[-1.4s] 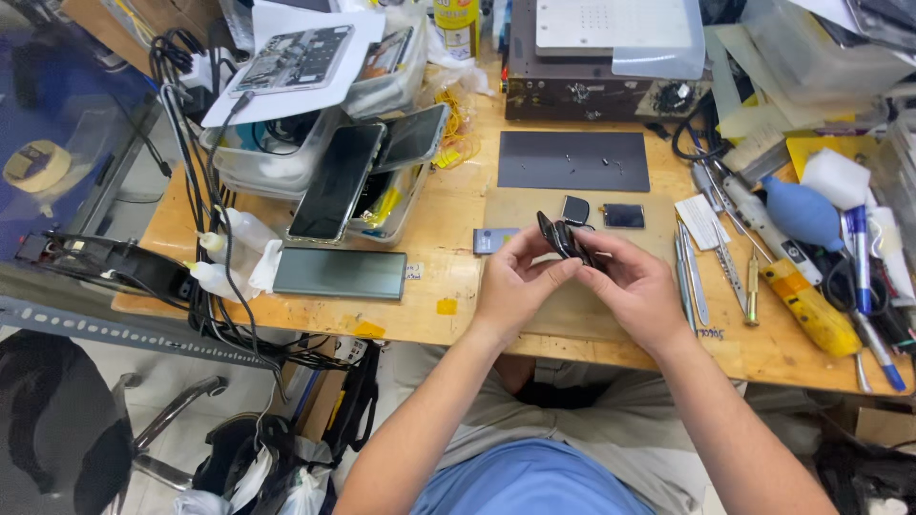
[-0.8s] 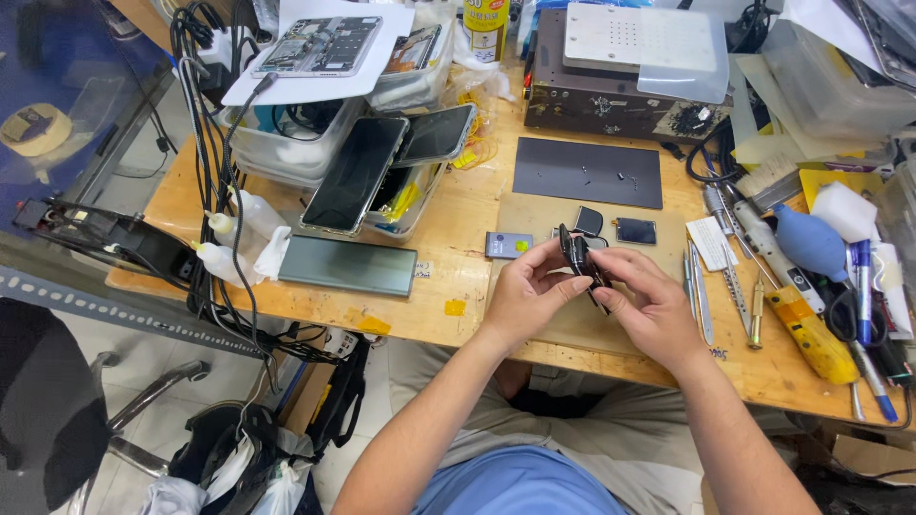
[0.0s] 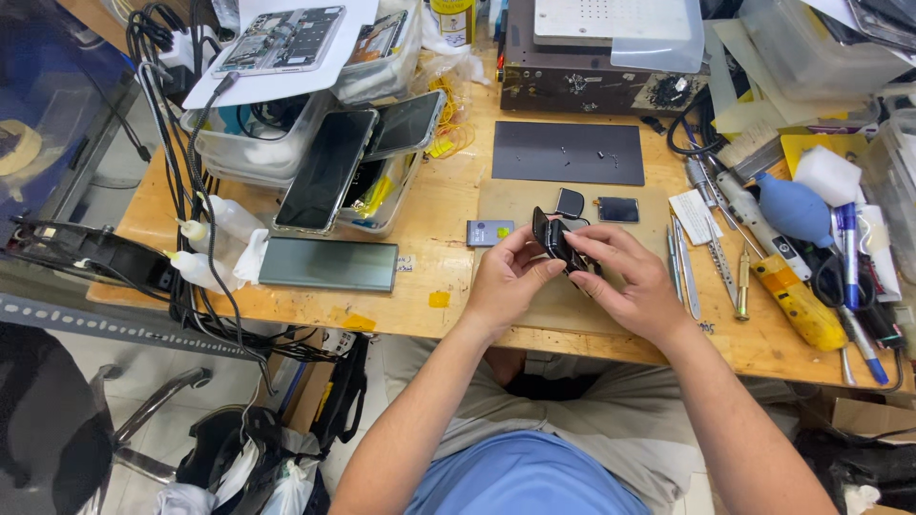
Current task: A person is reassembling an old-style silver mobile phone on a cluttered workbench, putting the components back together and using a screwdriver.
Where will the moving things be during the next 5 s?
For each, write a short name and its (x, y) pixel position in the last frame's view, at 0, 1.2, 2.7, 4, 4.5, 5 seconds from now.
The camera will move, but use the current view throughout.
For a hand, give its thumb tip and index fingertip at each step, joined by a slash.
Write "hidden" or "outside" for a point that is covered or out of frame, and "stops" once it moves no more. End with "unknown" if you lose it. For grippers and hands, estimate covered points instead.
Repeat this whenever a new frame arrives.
left hand: (566, 264)/(553, 221) (557, 246)/(542, 212) (570, 277)/(556, 222) (558, 269)/(523, 209) (546, 246)/(535, 234) (560, 257)/(545, 241)
right hand: (573, 272)/(569, 234) (580, 286)/(578, 242) (589, 296)/(570, 252) (567, 297)/(552, 248) (599, 270)/(591, 247) (594, 266)/(585, 266)

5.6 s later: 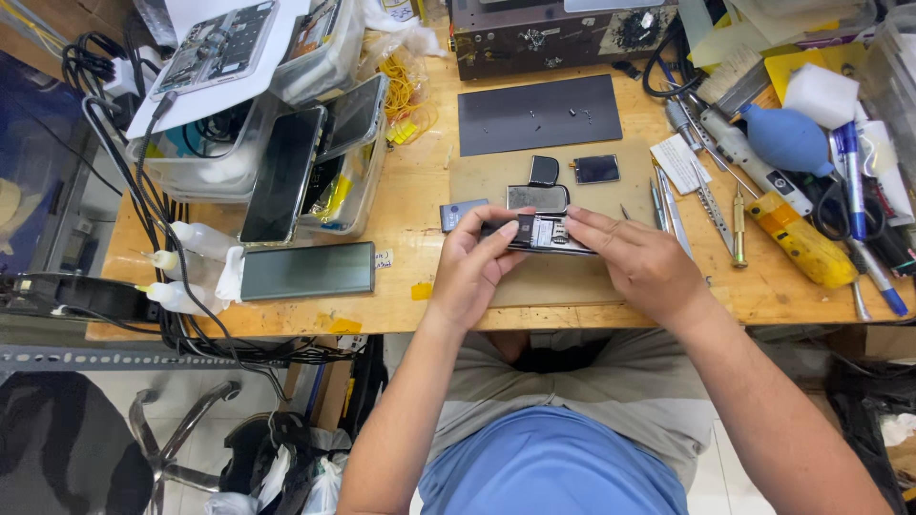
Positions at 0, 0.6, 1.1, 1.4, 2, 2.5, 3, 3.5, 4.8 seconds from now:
old-style silver and black phone body: (544, 235) (535, 239) (545, 244) (544, 247) (537, 248) (534, 246) (525, 246) stops
left hand: (516, 224)/(510, 214) (521, 253)/(498, 192) (526, 256)/(523, 237) (523, 251)/(521, 238) (498, 269)/(482, 203) (507, 275)/(484, 197) (515, 262)/(509, 204) (519, 266)/(518, 200) (523, 262)/(527, 217)
right hand: (601, 236)/(564, 224) (596, 234)/(583, 226) (577, 245)/(572, 237) (575, 246)/(572, 238) (588, 237)/(585, 225) (565, 237)/(563, 219) (565, 236)/(566, 218) (561, 250)/(558, 223) (573, 271)/(564, 259)

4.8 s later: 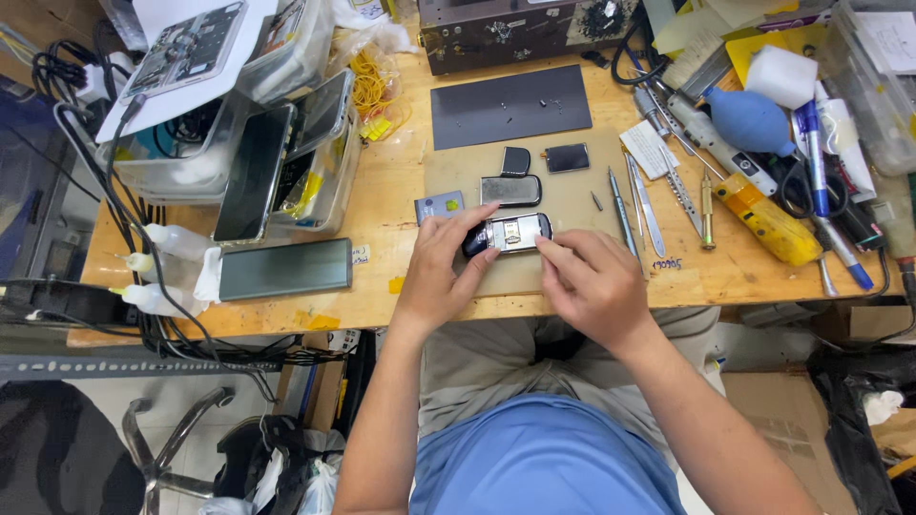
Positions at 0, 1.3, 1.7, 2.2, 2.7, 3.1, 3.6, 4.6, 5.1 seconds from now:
gray precision screwdriver: (621, 212) (622, 199) (628, 214) (692, 225) (697, 233) (696, 237) (696, 238) (710, 244) (717, 239)
left hand: (495, 250)/(497, 205) (522, 216)/(520, 223) (604, 174)/(602, 174) (566, 191)/(569, 186) (459, 171)/(461, 171) (459, 141)/(453, 145) (485, 109)/(501, 75) (453, 92)/(435, 34) (456, 164)/(444, 111)
right hand: (545, 257)/(535, 246) (641, 230)/(642, 229) (647, 233)/(645, 230) (710, 228)/(716, 225) (730, 232)/(718, 231) (732, 233)/(716, 232) (731, 235)/(713, 233) (754, 235)/(737, 236) (722, 226)/(744, 227)

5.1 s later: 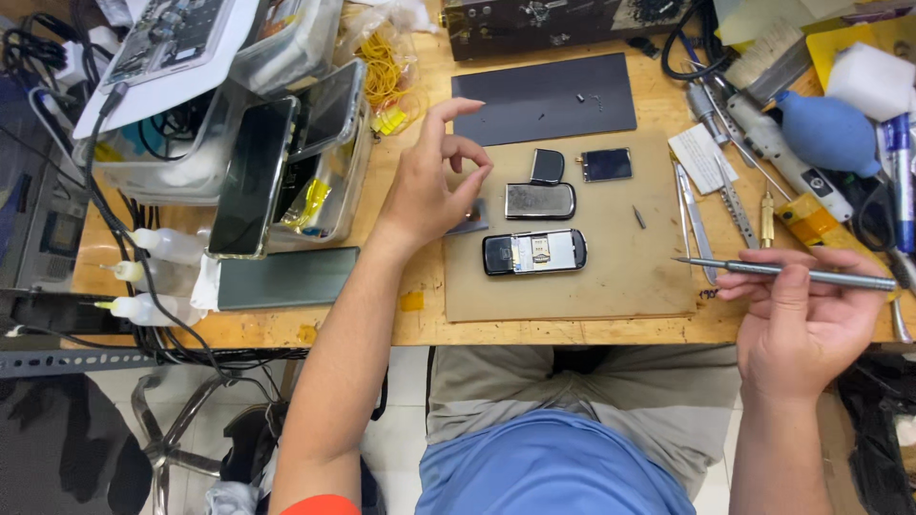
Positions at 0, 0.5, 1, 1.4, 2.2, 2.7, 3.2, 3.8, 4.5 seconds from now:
gray precision screwdriver: (787, 272) (757, 249) (568, 186) (573, 188) (588, 193) (579, 196) (580, 201) (591, 200) (580, 198)
left hand: (484, 170)/(475, 110) (494, 224)/(512, 193) (496, 205)/(505, 189) (499, 231)/(502, 213) (505, 219)/(506, 214) (504, 222)/(506, 216) (509, 218)/(509, 213) (517, 213)/(512, 202) (504, 277)/(497, 240)
right hand: (797, 259)/(822, 260) (749, 236)/(808, 216) (556, 189)/(569, 178) (566, 188)/(579, 177) (580, 190)/(595, 178) (571, 197)/(569, 187) (571, 201)/(567, 189) (582, 202)/(583, 190) (573, 202)/(629, 144)

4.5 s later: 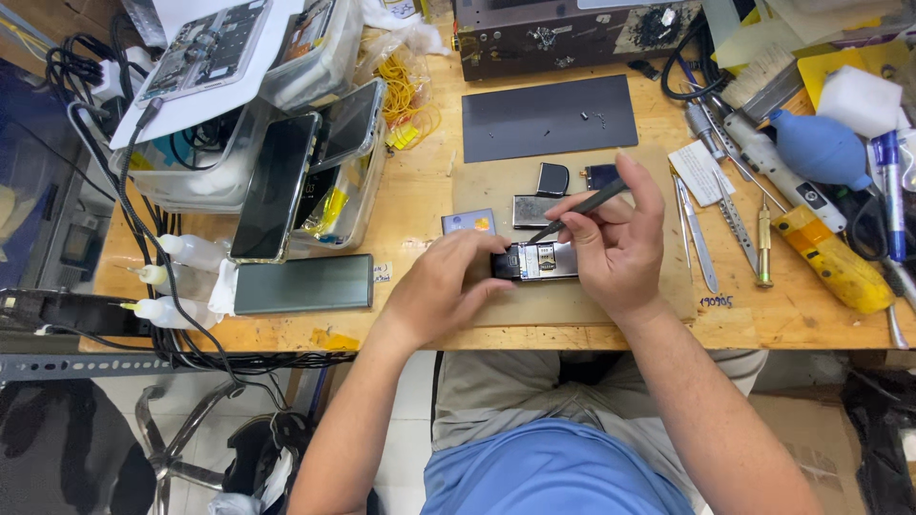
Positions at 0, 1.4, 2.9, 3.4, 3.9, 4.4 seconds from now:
old-style silver and black phone body: (538, 260) (537, 259) (546, 295) (547, 299) (547, 293) (543, 288)
gray precision screwdriver: (581, 209) (587, 201) (696, 250) stops
left hand: (509, 285)/(503, 249) (499, 209)/(506, 193) (513, 315)/(513, 291) (515, 318)/(516, 298) (515, 309)/(515, 295) (506, 299)/(506, 291)
right hand: (575, 213)/(627, 159) (581, 200)/(633, 152) (577, 300)/(581, 286) (569, 304)/(583, 293) (568, 301)/(582, 291) (567, 291)/(582, 278)

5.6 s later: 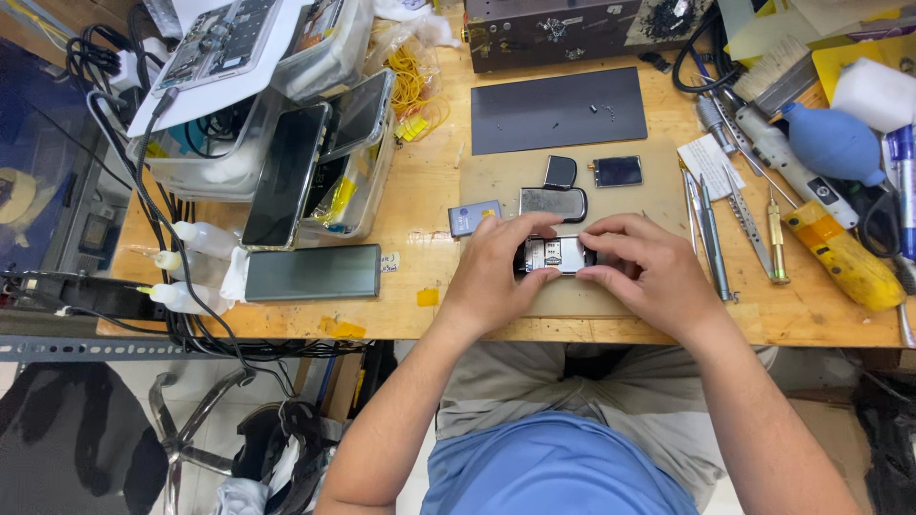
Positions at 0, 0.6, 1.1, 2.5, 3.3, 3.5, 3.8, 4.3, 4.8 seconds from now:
old-style silver and black phone body: (555, 256) (568, 241) (546, 256) (521, 254) stops
small black phone cover piece: (561, 172) (561, 172) (561, 172) (555, 170) (565, 246) stops
left hand: (555, 275)/(560, 221) (554, 251)/(566, 237) (543, 245)/(555, 238) (524, 249)/(544, 235) (534, 245)/(551, 229) stops
right hand: (582, 266)/(580, 240) (587, 242)/(577, 230) (587, 254)/(578, 238) (558, 191)/(553, 153) (578, 264)/(548, 229) (578, 266)/(552, 228) (576, 264)/(553, 227) (571, 266)/(545, 231) (569, 263)/(550, 236)

